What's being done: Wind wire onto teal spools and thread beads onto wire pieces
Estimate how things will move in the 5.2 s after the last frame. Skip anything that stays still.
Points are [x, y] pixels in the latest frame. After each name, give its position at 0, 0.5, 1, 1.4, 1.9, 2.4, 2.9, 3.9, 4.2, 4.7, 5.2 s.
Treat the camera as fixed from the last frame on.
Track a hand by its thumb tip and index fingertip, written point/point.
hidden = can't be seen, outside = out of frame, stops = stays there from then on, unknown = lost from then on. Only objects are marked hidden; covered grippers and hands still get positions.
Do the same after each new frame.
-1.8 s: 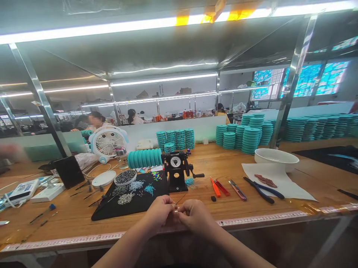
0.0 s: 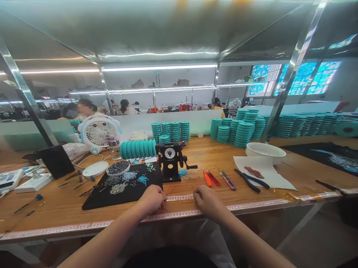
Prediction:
thin wire with small beads: [169, 196] [168, 189] [167, 188] [167, 190] [167, 190] [167, 190] [166, 190] [169, 175] [168, 176] [165, 186] [165, 183]
left hand: [167, 199]/[165, 200] [169, 194]/[164, 195] [167, 192]/[163, 193] [168, 194]/[163, 195] [169, 193]/[164, 194] [168, 192]/[163, 194] [167, 190]/[163, 192] [169, 182]/[173, 185] [168, 180]/[168, 184] [166, 183]/[165, 186] [168, 183]/[166, 192]
right hand: [197, 193]/[196, 199] [188, 180]/[186, 184] [170, 186]/[172, 191] [167, 187]/[171, 192] [170, 188]/[171, 192] [170, 189]/[170, 196] [170, 189]/[170, 195] [167, 174]/[167, 177] [171, 171]/[169, 171] [166, 188]/[168, 195] [170, 182]/[166, 188]

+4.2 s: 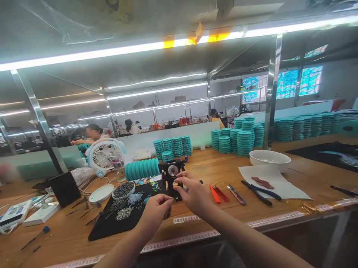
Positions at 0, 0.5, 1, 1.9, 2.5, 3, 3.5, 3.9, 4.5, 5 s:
thin wire with small beads: [174, 195] [172, 206] [172, 203] [173, 203] [177, 198] [171, 205] [175, 201] [171, 206] [173, 203] [172, 206]
left hand: [175, 199]/[175, 204] [173, 203]/[173, 207] [174, 203]/[174, 213] [173, 202]/[171, 208] [176, 209]/[180, 210] [176, 203]/[171, 214] [178, 213]/[181, 216] [174, 206]/[171, 214] [176, 210]/[176, 216] [174, 212]/[173, 219]
right hand: [177, 190]/[175, 190] [173, 209]/[176, 216] [177, 202]/[174, 209] [183, 210]/[172, 204] [173, 197]/[174, 200] [180, 211]/[174, 214] [172, 201]/[173, 203] [180, 214]/[174, 215] [176, 201]/[173, 204] [175, 203]/[173, 208]

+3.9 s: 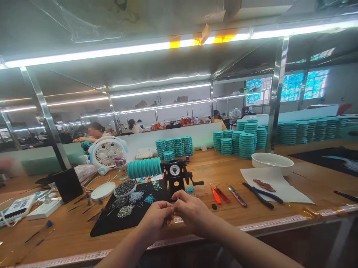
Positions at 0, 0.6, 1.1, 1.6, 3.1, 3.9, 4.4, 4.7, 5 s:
left hand: [176, 205]/[173, 213] [178, 209]/[178, 214] [176, 210]/[174, 217] [175, 205]/[175, 212] [178, 212]/[179, 217] [179, 210]/[178, 220] [177, 208]/[178, 215] [176, 210]/[175, 218] [175, 215]/[178, 220]
right hand: [182, 213]/[176, 213] [178, 200]/[175, 202] [177, 202]/[175, 206] [179, 199]/[174, 199] [177, 201]/[177, 204] [180, 205]/[178, 208] [179, 201]/[174, 204] [182, 216]/[176, 215] [177, 203]/[177, 206]

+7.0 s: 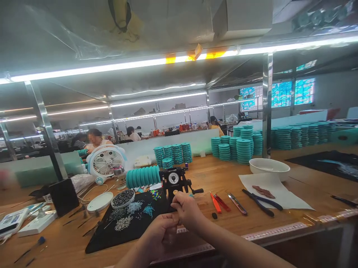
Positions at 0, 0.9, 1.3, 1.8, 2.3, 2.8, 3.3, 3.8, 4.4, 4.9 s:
thin wire with small beads: [177, 213] [183, 228] [183, 228] [183, 226] [182, 223] [179, 230] [180, 228] [179, 229] [177, 230] [176, 231]
left hand: [180, 219]/[175, 223] [182, 221]/[178, 226] [185, 221]/[182, 222] [180, 217]/[178, 218] [177, 215]/[177, 215] [179, 219]/[176, 225] [181, 225]/[177, 232] [179, 227]/[175, 233] [178, 227]/[174, 234] [176, 232]/[172, 236]
right hand: [175, 204]/[176, 209] [186, 227]/[188, 232] [190, 237]/[185, 238] [193, 233]/[190, 243] outside [194, 239]/[194, 252] [191, 220]/[192, 223] [183, 227]/[185, 234] [182, 230]/[183, 236] [179, 228]/[184, 230]

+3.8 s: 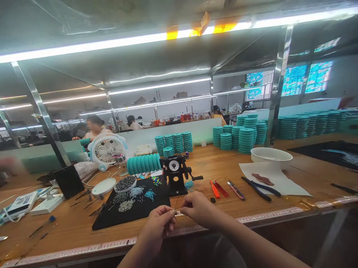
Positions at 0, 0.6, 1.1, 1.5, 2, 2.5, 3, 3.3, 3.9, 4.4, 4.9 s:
thin wire with small beads: [177, 211] [176, 212] [174, 213] [170, 208] [167, 200] [168, 201] [172, 213] [176, 224] [180, 230] [177, 232] [178, 234]
left hand: [177, 210]/[173, 215] [177, 210]/[173, 216] [175, 214]/[171, 218] [170, 210]/[167, 213] [165, 202]/[165, 202] [166, 200]/[166, 201] [171, 208]/[169, 211] [178, 224]/[174, 234] [181, 230]/[175, 240] [179, 233]/[174, 244] [181, 236]/[176, 242]
right hand: [182, 209]/[183, 215] [180, 212]/[181, 218] [178, 210]/[182, 212] [174, 207]/[178, 210] [169, 197]/[174, 199] [169, 199]/[175, 203] [173, 212]/[178, 216] [176, 230]/[181, 236] [179, 239]/[189, 241] [183, 225]/[178, 231] [181, 236]/[178, 241]

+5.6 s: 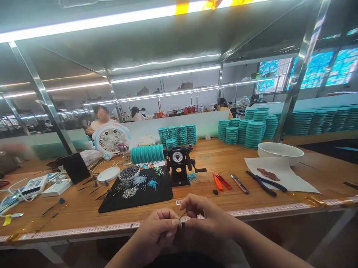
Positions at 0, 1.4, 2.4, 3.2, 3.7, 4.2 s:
thin wire with small beads: [180, 221] [177, 226] [173, 251] hidden hidden [181, 242]
left hand: [179, 223]/[175, 228] [176, 227]/[171, 234] [173, 251]/[173, 265] unknown
right hand: [185, 224]/[181, 215] [202, 195]/[203, 203] [180, 244]/[177, 246] [186, 239]/[188, 242] unknown

